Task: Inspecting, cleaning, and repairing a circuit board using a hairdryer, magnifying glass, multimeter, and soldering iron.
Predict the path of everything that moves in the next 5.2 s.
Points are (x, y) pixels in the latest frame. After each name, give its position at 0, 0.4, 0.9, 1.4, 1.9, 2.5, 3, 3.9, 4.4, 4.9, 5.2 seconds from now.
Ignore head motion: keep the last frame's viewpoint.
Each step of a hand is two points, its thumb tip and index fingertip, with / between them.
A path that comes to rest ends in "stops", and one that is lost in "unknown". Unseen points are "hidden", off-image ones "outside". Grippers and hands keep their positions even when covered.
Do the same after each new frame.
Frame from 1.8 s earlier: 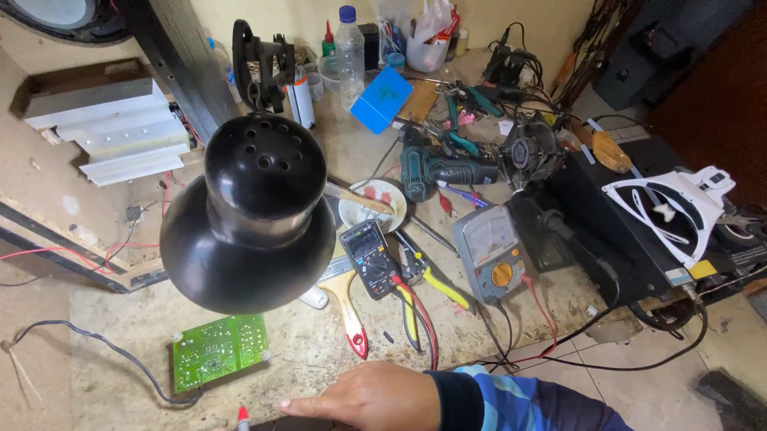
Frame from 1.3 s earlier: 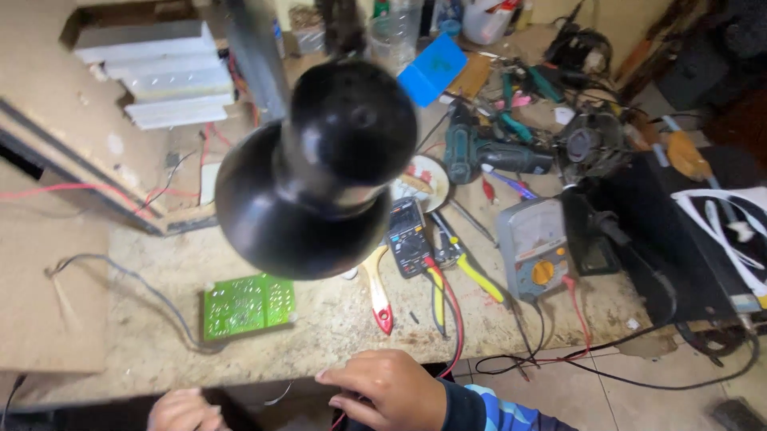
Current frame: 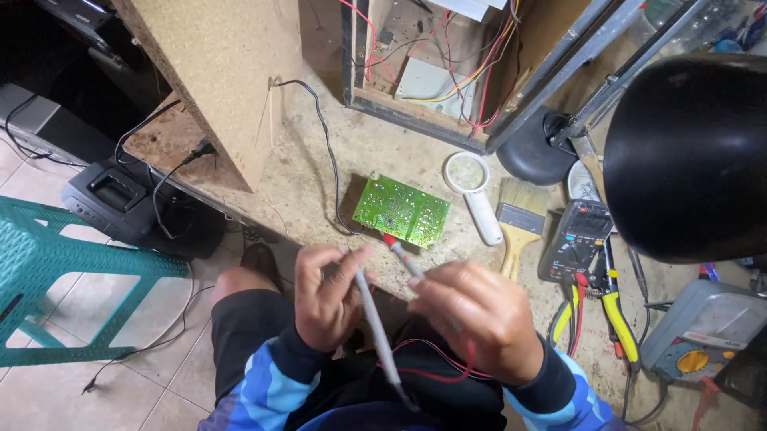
green circuit board: (401, 211) (401, 211) (401, 211) (401, 211) (401, 211) (401, 211) (408, 217) (409, 220) (399, 238) (401, 242) (399, 245)
red-tipped multimeter probe: (417, 273) (447, 174) (439, 182) (437, 183) (444, 184) (430, 218) (520, 269) (508, 265) (501, 262) stops
grey multimeter probe with black lead: (374, 321) (317, 210) (315, 202) (316, 202) (320, 203) (357, 271) hidden hidden hidden hidden hidden
left hand: (372, 272)/(372, 247) (344, 192)/(347, 186) (351, 191)/(352, 186) (351, 191)/(352, 186) (356, 192)/(355, 186) (387, 234)/(385, 224) (381, 242)/(424, 177) (406, 228)/(412, 174) (374, 263)/(425, 188) (379, 265)/(433, 195) (394, 267)/(426, 190)
right hand: (411, 305)/(410, 283) (454, 176)/(450, 165) (450, 181)/(445, 177) (446, 181)/(442, 177) (447, 183)/(444, 178) (424, 249)/(419, 229) (517, 294)/(508, 283) (459, 224)/(462, 209) (437, 266)/(425, 242) (420, 269)/(410, 233) (410, 280)/(428, 212)

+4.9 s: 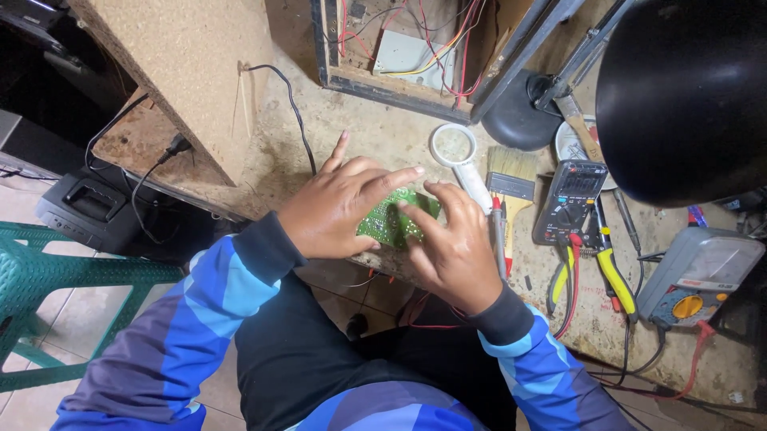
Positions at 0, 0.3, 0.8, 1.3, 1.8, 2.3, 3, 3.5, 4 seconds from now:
green circuit board: (393, 217) (392, 220) (389, 207) (383, 203) (373, 215) (385, 210) (412, 186) (398, 182) (355, 196)
left hand: (374, 242)/(421, 165) (389, 242)/(414, 162) (369, 228)/(361, 226) (368, 215)/(367, 214) (345, 223)/(362, 240) (393, 236)/(378, 219) (429, 222)/(382, 195) (414, 218)/(384, 195) (367, 227)/(376, 197)
right hand: (415, 242)/(402, 207) (406, 254)/(418, 184) (422, 209)/(395, 199) (417, 227)/(411, 193) (381, 266)/(426, 224) (395, 252)/(427, 199) (416, 234)/(401, 168) (404, 241)/(413, 158) (545, 258)/(586, 221)

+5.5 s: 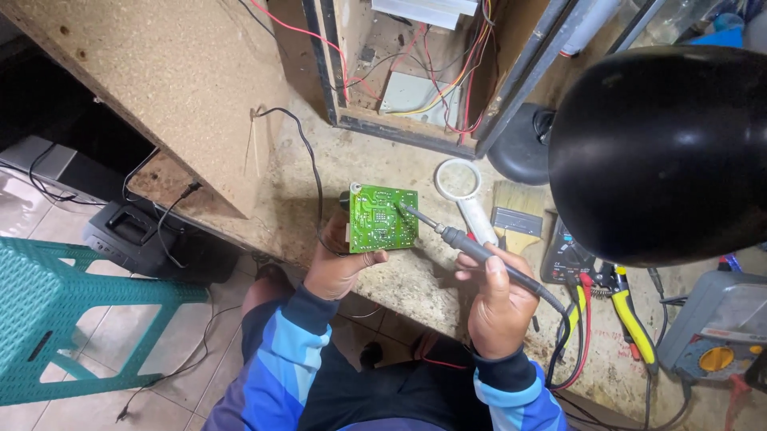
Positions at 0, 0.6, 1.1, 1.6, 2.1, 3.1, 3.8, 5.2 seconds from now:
green circuit board: (383, 219) (385, 218) (385, 218) (385, 217) (384, 214) (395, 218) (392, 219) (407, 206)
soldering iron: (477, 251) (463, 247) (461, 248) (458, 250) (457, 249) (492, 264) (486, 265) (501, 279)
left hand: (386, 255)/(369, 203) (390, 255)/(372, 208) (390, 256)/(375, 212) (390, 255)/(376, 215) (388, 252)/(374, 210) (399, 237)/(386, 209) (386, 232)/(388, 211) (411, 227)/(390, 215)
right hand: (495, 261)/(488, 246) (484, 258)/(478, 244) (486, 258)/(475, 245) (482, 261)/(477, 247) (483, 261)/(477, 245) (504, 271)/(499, 257) (483, 283)/(481, 268) (540, 296)/(545, 274)

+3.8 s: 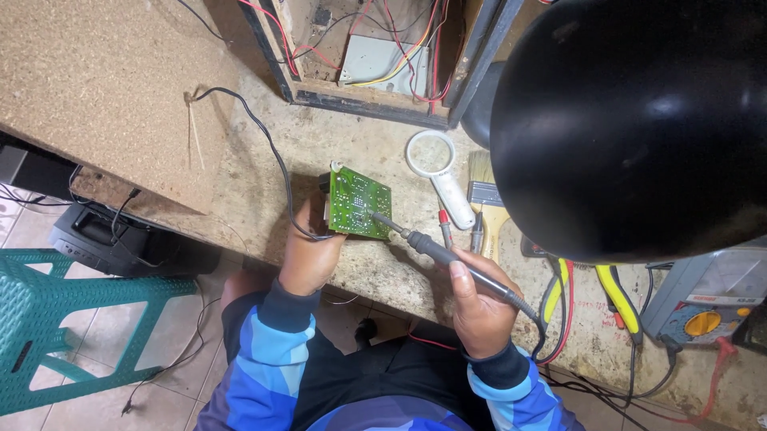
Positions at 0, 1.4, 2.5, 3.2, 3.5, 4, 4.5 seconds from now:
green circuit board: (360, 204) (363, 192) (339, 225) (336, 220) (334, 221) stops
soldering iron: (446, 257) (498, 261) (424, 296) (397, 299) (395, 301) stops
left hand: (354, 217)/(355, 195) (377, 212)/(353, 200) (339, 232)/(338, 214) (338, 230)/(339, 212) stops
right hand: (457, 267)/(455, 249) (516, 277)/(521, 253) (425, 309)/(441, 292) (393, 310)/(406, 295) stops

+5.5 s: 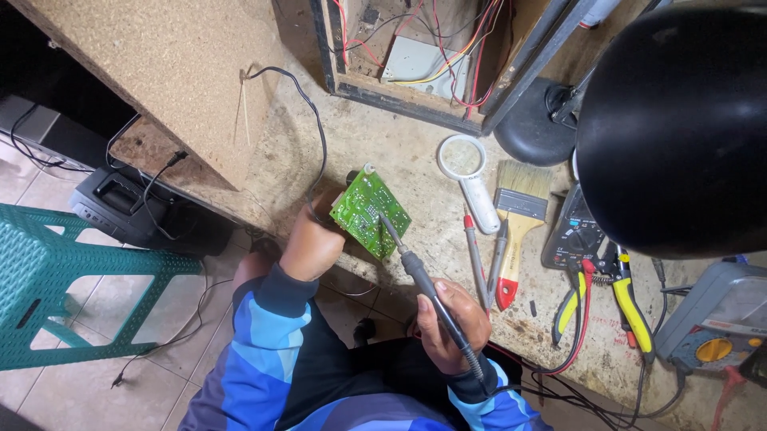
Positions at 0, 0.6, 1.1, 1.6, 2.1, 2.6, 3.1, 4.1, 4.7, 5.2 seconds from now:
green circuit board: (370, 213) (379, 189) (383, 162) (388, 176) (381, 188) stops
soldering iron: (427, 289) (521, 325) (646, 389) outside outside outside stops
small red capacitor: hidden hidden (365, 195) (359, 203) (319, 238) (432, 239) (429, 226) (433, 226) (426, 226) (411, 198)
left hand: (357, 213)/(363, 208) (364, 207)/(370, 210) (367, 176)/(366, 190) (364, 215)/(346, 196) (315, 256)/(320, 242) (431, 257)/(437, 225) (426, 237)/(430, 214) (426, 226)/(434, 215) (417, 230)/(413, 221) (408, 208)/(404, 198)
right hand: (424, 301)/(439, 289) (509, 341)/(535, 333) (641, 398)/(664, 394) outside outside outside (468, 206)/(480, 186) (514, 261)/(516, 250) (500, 244)/(508, 227) (566, 319)/(575, 308)

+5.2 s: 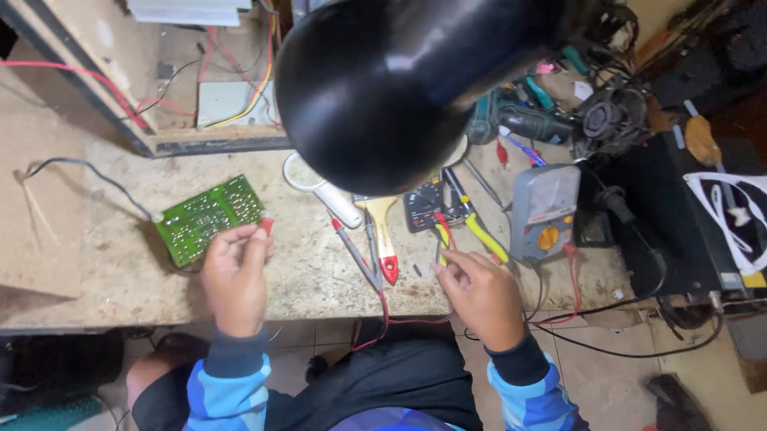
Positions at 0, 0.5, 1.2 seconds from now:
small red capacitor: (266, 225) (292, 236) hidden
grey analog multimeter with orange dial: (545, 214) (551, 204) (582, 214)
left hand: (267, 235)/(261, 228) (288, 241)/(285, 221) (296, 246)/(294, 242)
right hand: (440, 267)/(443, 255) (526, 209)/(579, 170) (570, 208)/(633, 176)

